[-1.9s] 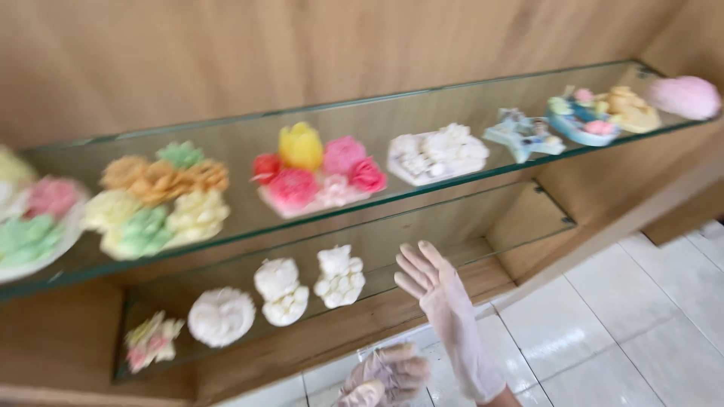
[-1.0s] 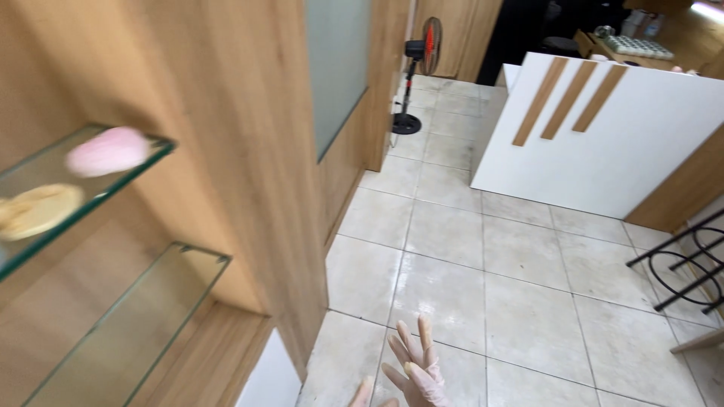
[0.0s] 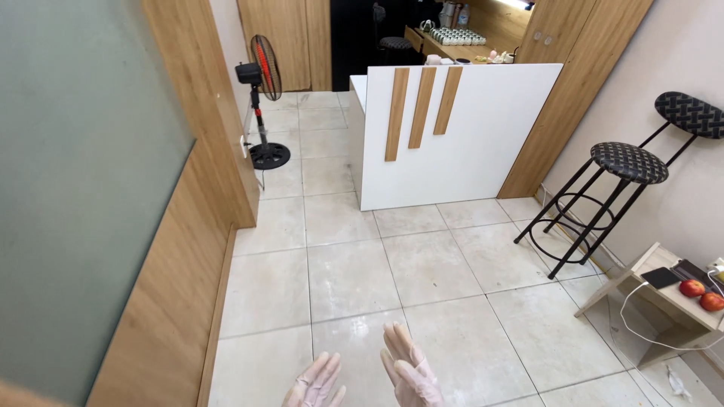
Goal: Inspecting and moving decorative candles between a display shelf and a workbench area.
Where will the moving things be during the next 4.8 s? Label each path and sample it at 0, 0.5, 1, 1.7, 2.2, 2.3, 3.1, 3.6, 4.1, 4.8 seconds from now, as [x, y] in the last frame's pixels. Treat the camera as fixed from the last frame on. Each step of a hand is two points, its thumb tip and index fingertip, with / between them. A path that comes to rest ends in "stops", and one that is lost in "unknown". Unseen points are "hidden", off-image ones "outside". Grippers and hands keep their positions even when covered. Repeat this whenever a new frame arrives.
left hand: [296, 373]/[323, 357] [284, 227]/[308, 224] [290, 137]/[301, 138] [276, 66]/[288, 72] [291, 44]/[301, 50] [293, 39]/[303, 45] [326, 15]/[337, 22] [364, 19]/[374, 23] [399, 13]/[406, 19] [440, 12]/[445, 18]
right hand: [395, 359]/[397, 326] [367, 209]/[372, 200] [354, 110]/[359, 111] [325, 54]/[330, 58] [330, 31]/[333, 34] [332, 28]/[335, 31] [351, 16]/[357, 22] [383, 18]/[387, 23] [407, 13]/[412, 18] [446, 17]/[450, 20]

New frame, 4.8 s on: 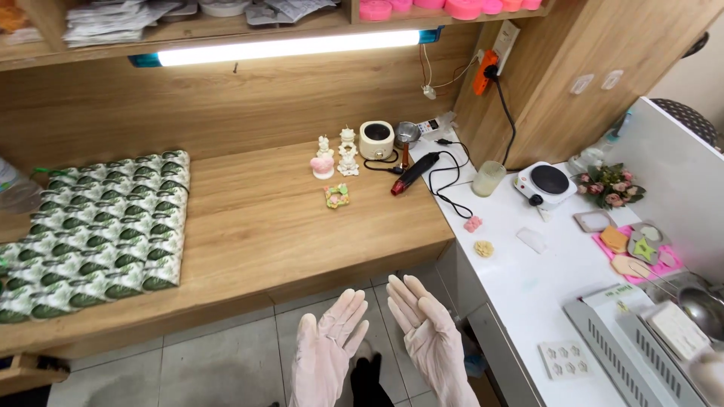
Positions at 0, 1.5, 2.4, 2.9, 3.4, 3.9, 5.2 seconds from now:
green floral frame-shaped candle: [336, 196] [340, 192] [339, 151] [342, 84] [342, 87] [363, 125] [345, 151]
left hand: [304, 318]/[348, 294] [343, 205]/[329, 172] [349, 164]/[324, 124] [354, 114]/[314, 61] [358, 122]/[316, 82] [339, 126]/[351, 130] [321, 129]/[348, 131]
right hand: [427, 298]/[408, 279] [392, 208]/[383, 212] [365, 147]/[341, 142] [376, 78]/[346, 68] [381, 78]/[355, 68] [400, 118]/[379, 110] [368, 131]/[347, 126]

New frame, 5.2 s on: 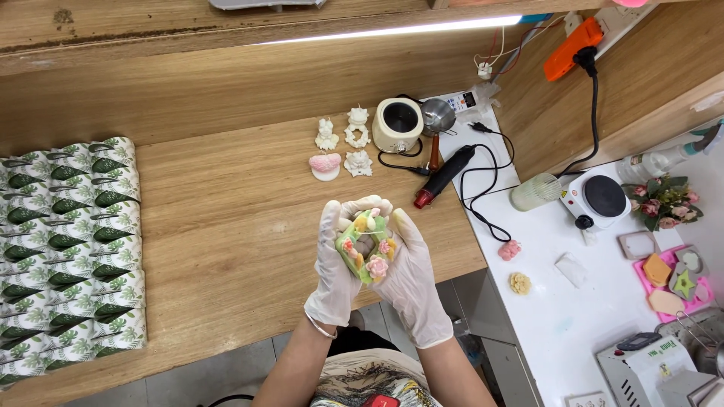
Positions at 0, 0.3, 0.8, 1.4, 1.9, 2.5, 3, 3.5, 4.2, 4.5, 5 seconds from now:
green floral frame-shaped candle: [366, 245] [369, 251] [396, 267] [374, 242] [361, 236] [368, 231] [373, 232] [373, 234] [339, 237] [348, 243] [362, 254]
left hand: [329, 205]/[370, 204] [325, 217]/[368, 212] [397, 311]/[392, 216] [392, 277]/[362, 198] [383, 264]/[346, 196] [381, 259]/[354, 196] [389, 261]/[359, 200] [391, 261]/[357, 199] [287, 223]/[343, 196] [298, 218]/[351, 203] [316, 225]/[366, 214]
right hand: [401, 211]/[370, 205] [397, 214]/[375, 210] [402, 218]/[384, 239] [442, 245]/[425, 222] [380, 267]/[371, 227] [378, 255]/[371, 215] [391, 250]/[390, 212] [394, 258]/[402, 212] [406, 249]/[392, 211] [415, 242]/[402, 203] [408, 251]/[395, 211]

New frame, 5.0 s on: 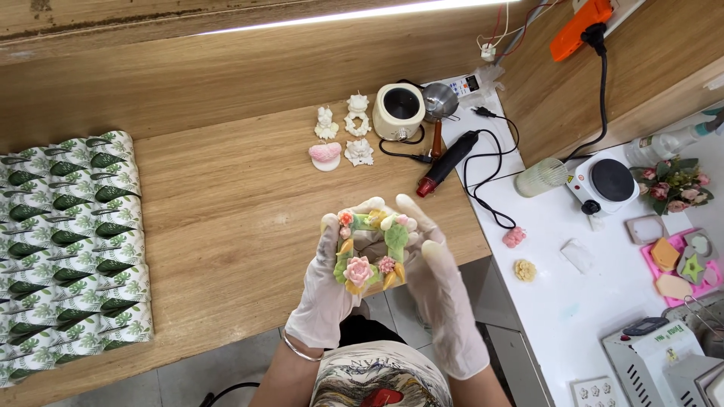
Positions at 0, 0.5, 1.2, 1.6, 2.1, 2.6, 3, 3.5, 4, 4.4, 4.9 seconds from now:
green floral frame-shaped candle: [371, 249] [376, 235] [380, 227] [391, 228] [388, 228] [382, 234] [380, 236] [384, 241] [376, 250] [375, 259] [378, 259]
left hand: [324, 221]/[374, 208] [331, 215]/[365, 204] [344, 214]/[359, 199] [338, 244]/[353, 191] [403, 278]/[355, 184] [393, 271]/[359, 190] [396, 279]/[368, 189] [397, 277]/[376, 206] [386, 283]/[372, 206] [376, 290]/[380, 214] [382, 297]/[386, 208]
right hand: [419, 247]/[404, 204] [418, 244]/[381, 226] [431, 229]/[391, 214] [448, 226]/[401, 199] [452, 232]/[404, 201] [451, 235]/[401, 207] [452, 228]/[394, 208] [450, 224]/[397, 207] [453, 229]/[397, 208] [456, 234]/[400, 217] [454, 235]/[403, 219]

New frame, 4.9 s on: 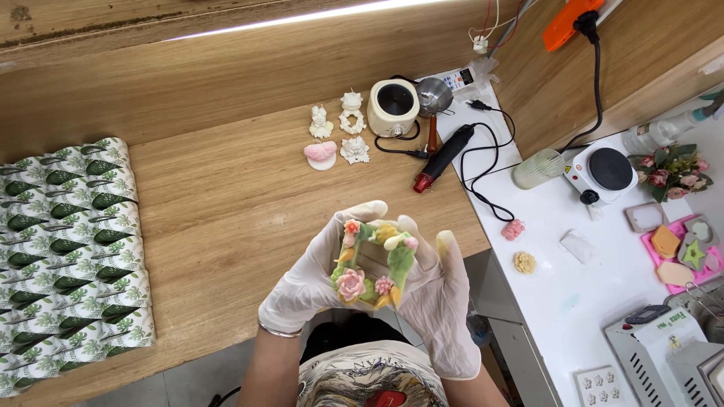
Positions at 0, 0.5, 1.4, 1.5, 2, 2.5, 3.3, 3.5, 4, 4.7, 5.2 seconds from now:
green floral frame-shaped candle: [373, 263] [382, 244] [349, 217] [338, 214] [310, 197] [312, 189] [307, 193] [297, 207] [293, 213] [311, 201] [312, 194]
left hand: [377, 302]/[380, 211] [393, 285]/[368, 194] [360, 241]/[333, 176] [349, 242]/[319, 180] [246, 192]/[292, 164] [271, 178]/[305, 168] [282, 177]/[310, 173] [286, 183]/[304, 188] [287, 193]/[313, 204] [287, 186]/[315, 181] [273, 186]/[310, 173]
right hand: [449, 236]/[397, 222] [456, 238]/[396, 223] [423, 236]/[381, 225] [421, 239]/[383, 229] [427, 245]/[392, 234] [430, 249]/[397, 240] [434, 262]/[401, 252] stops

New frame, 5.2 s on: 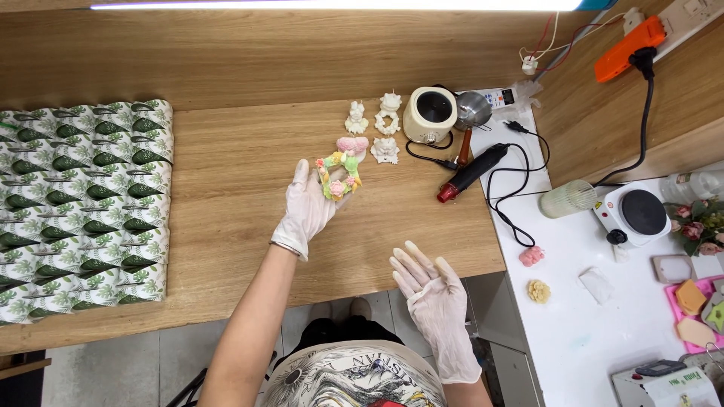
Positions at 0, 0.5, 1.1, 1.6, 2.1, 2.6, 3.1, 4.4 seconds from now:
green floral frame-shaped candle: [337, 175] [343, 180] [383, 215] [449, 281] outside outside outside outside
left hand: [302, 160]/[338, 155] [307, 164]/[344, 161] [342, 186]/[389, 195] [423, 254]/[443, 248] outside outside outside outside
right hand: [441, 259]/[410, 247] [439, 264]/[407, 252] [425, 215]/[391, 195] [488, 287]/[469, 247] outside outside outside unknown

